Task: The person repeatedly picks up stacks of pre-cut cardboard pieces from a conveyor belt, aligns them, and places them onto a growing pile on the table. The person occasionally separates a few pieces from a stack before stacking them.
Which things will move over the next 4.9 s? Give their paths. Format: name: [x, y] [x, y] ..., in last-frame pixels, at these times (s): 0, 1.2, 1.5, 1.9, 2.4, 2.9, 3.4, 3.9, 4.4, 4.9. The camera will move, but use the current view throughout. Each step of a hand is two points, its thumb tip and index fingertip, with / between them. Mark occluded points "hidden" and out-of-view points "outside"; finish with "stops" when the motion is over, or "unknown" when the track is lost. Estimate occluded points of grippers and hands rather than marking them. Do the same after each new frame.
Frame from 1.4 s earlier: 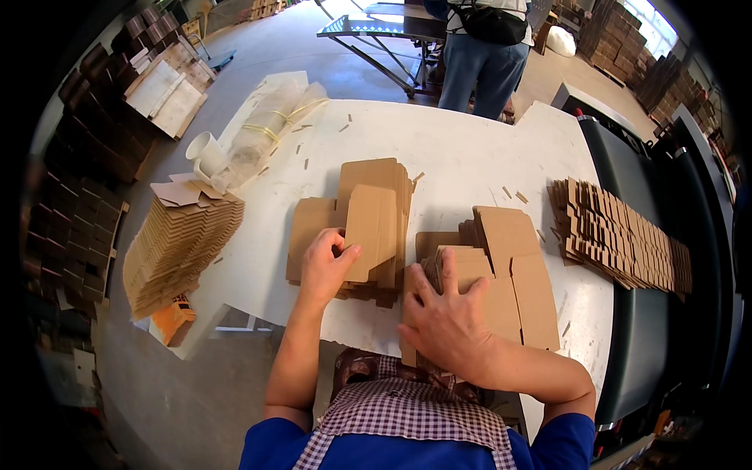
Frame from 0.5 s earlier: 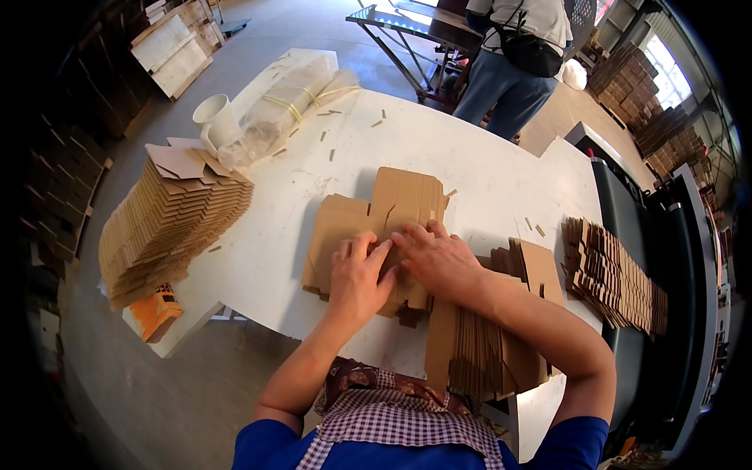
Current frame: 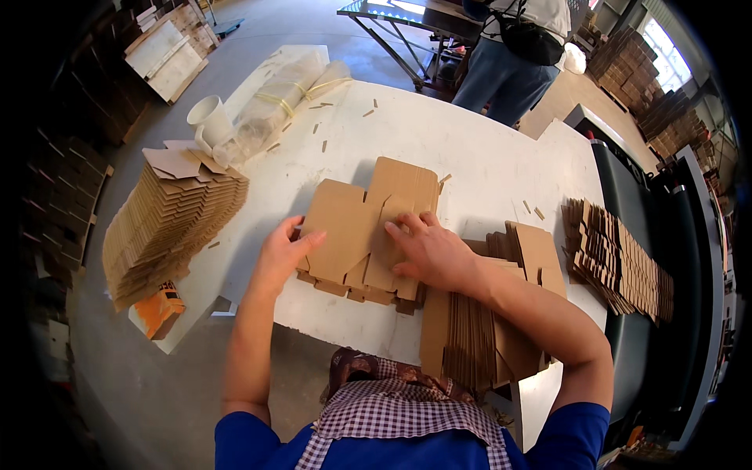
small stack of brown cardboard blanks: [370, 233] [496, 216] [329, 200] [311, 241] [311, 241] [311, 241] [311, 241] [311, 241] [311, 241] hidden
stack of brown cardboard blanks: [491, 317] [491, 317] [491, 287] [485, 294] [515, 296] [529, 304] [507, 304] [509, 301] [466, 269] [305, 234]
left hand: [319, 232]/[304, 221] [455, 228]/[455, 163] [272, 202]/[293, 181] [412, 309]/[412, 285] [511, 323]/[517, 282] [494, 374]/[524, 310] [464, 339]/[484, 298] [476, 351]/[493, 308] [426, 292]/[432, 255] [231, 240]/[229, 222]
right hand: [401, 272]/[393, 226] [632, 246]/[619, 225] [565, 285]/[571, 274] [553, 298]/[556, 280] [562, 313]/[534, 297] [566, 351]/[609, 290] [550, 357]/[589, 318] [544, 355]/[590, 310] [510, 296]/[530, 253] [289, 244]/[321, 184]

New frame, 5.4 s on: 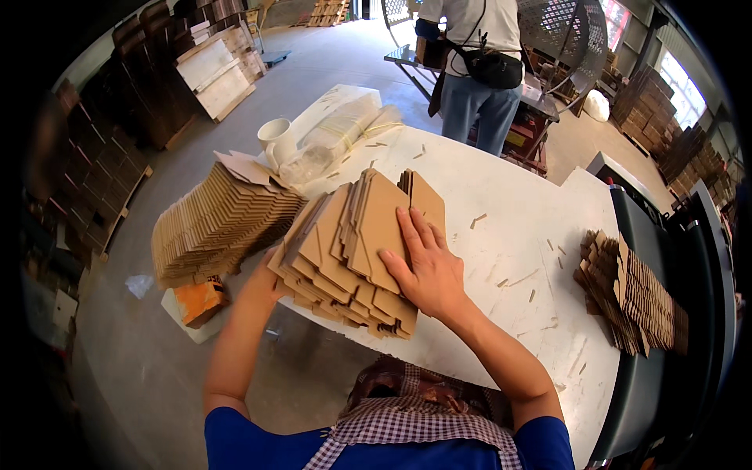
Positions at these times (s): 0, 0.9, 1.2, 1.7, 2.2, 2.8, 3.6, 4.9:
stack of brown cardboard blanks: [358, 253] [446, 240] [392, 131] [354, 129] [381, 127] stops
stack of brown cardboard blanks: [620, 291] [620, 291] [620, 291] [620, 291] [620, 291] [617, 292] [597, 289] [560, 339]
thick stack of brown cardboard blanks: hidden hidden hidden hidden hidden hidden [679, 313] [656, 296]
left hand: [291, 242]/[308, 237] [416, 229]/[412, 212] [361, 91]/[382, 108] [294, 92]/[286, 104] [544, 205]/[537, 210] [636, 255]/[623, 244] [576, 203]/[559, 210] [515, 420]/[552, 354]
right hand: [383, 254]/[406, 209] [489, 249]/[487, 222] [417, 120]/[433, 116] [369, 146]/[386, 136] [554, 294]/[569, 271] [626, 322]/[642, 304] [657, 324]/[663, 309] [566, 386]/[603, 345]

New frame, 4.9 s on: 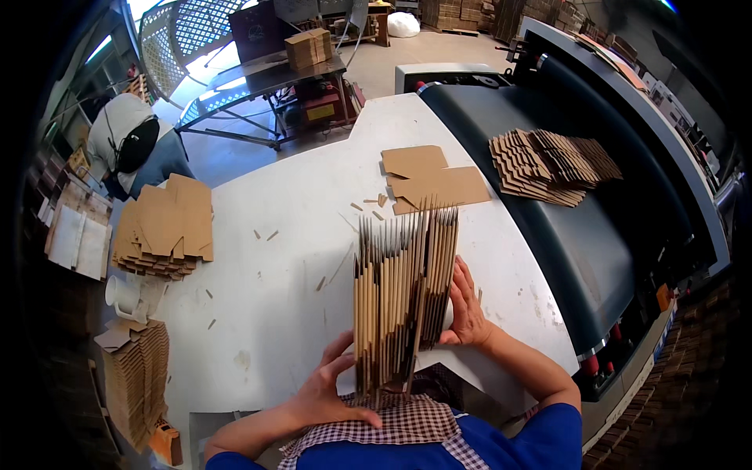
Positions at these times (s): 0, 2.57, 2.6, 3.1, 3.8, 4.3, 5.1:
stack of brown cardboard blanks: [402, 300] [193, 203] [193, 203] [193, 203] [187, 215] [208, 197] [206, 203]
flat brown cardboard blank: [429, 182] [393, 191] [389, 199] [384, 203] hidden hidden hidden
left hand: [381, 415]/[353, 348] [345, 187]/[329, 173] [345, 192]/[328, 178] [352, 208]/[346, 216] [142, 174]/[143, 176] [162, 150]/[172, 126] [444, 147]/[432, 162]
right hand: [440, 342]/[451, 279] [333, 223]/[363, 205] [331, 236]/[358, 214] [359, 276]/[366, 226] [230, 235]/[250, 197] [255, 235]/[272, 198] [591, 183]/[597, 180]

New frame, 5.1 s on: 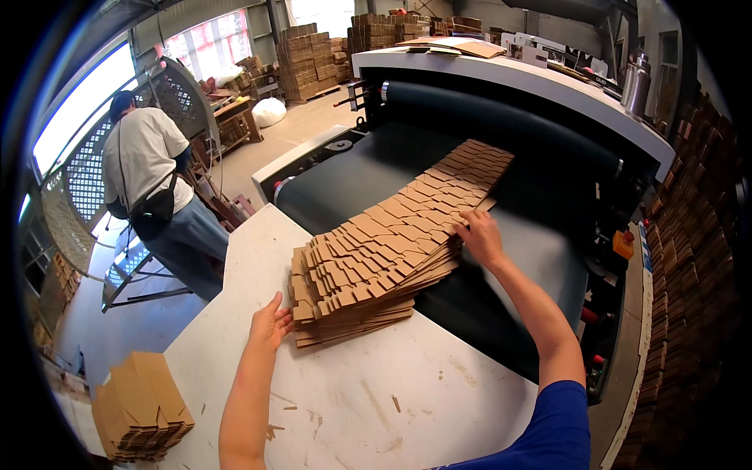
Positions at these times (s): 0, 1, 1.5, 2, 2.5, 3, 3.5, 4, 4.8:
thick stack of brown cardboard blanks: [376, 261] [311, 355] [243, 426] [307, 465] outside outside [288, 455] [300, 437] [303, 436]
left hand: [279, 290]/[284, 300] [245, 400]/[258, 388] outside/[215, 444] outside [188, 406]/[301, 410] [229, 459]/[229, 436] outside/[234, 444] [334, 445]/[306, 419] [338, 453]/[301, 418]
right hand: [456, 225]/[462, 216] [363, 273]/[386, 260] [261, 351]/[270, 317] [341, 453]/[319, 401] [341, 469]/[328, 417] [340, 464]/[333, 425] [349, 410]/[323, 419] [327, 418]/[305, 386] [344, 377]/[334, 370]

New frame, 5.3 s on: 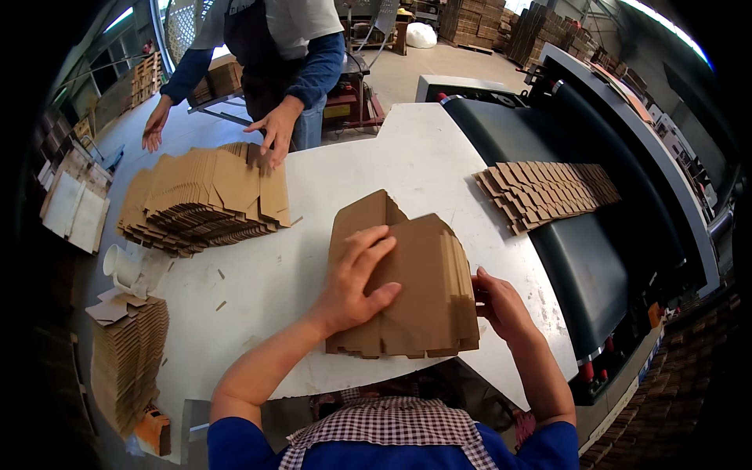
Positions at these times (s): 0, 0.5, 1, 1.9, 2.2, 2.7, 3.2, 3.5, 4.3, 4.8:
thick stack of brown cardboard blanks: [403, 280] [362, 280] [309, 279] [176, 204] [181, 198] stops
left hand: [394, 287]/[391, 242] [304, 296]/[304, 273] [247, 299]/[248, 278] [122, 200]/[124, 200] [127, 188]/[122, 187] [300, 170]/[302, 153] [458, 200]/[445, 206] [464, 188]/[450, 200] [490, 190]/[474, 197] [496, 192]/[490, 199]
right hand: [480, 269]/[456, 285] [404, 288]/[390, 286] [340, 289]/[334, 286] [195, 230]/[204, 196] [199, 241]/[204, 201] [290, 252]/[283, 208] [531, 290]/[534, 289] [548, 310]/[547, 320] [557, 310]/[556, 319] [563, 309]/[561, 318]

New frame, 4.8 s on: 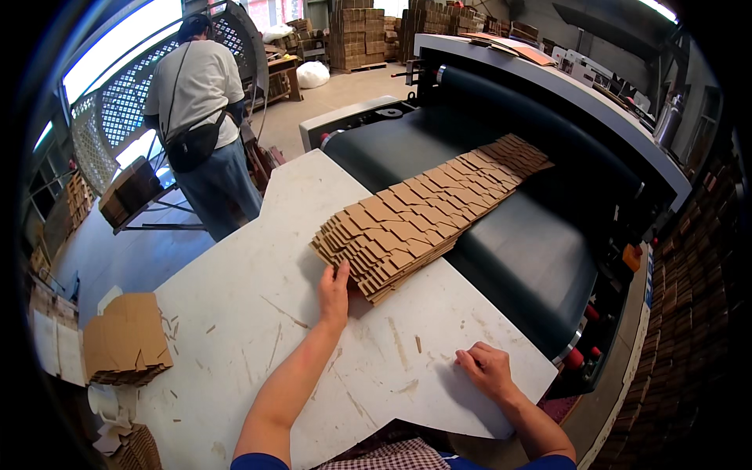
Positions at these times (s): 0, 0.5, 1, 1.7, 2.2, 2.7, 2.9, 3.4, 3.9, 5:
overlapping batch of brown cardboard blanks: [405, 229] [408, 228] [409, 225] [413, 223] [415, 223] [415, 222] [416, 222] [418, 219] [411, 224] [316, 319]
left hand: [344, 260]/[348, 265] [348, 259]/[349, 263] [353, 257]/[346, 261] [359, 254]/[357, 260] [363, 252]/[363, 261] [363, 252]/[354, 257] [364, 252]/[353, 258] [370, 245]/[355, 251] [386, 249]/[382, 239] [252, 359]/[258, 348]

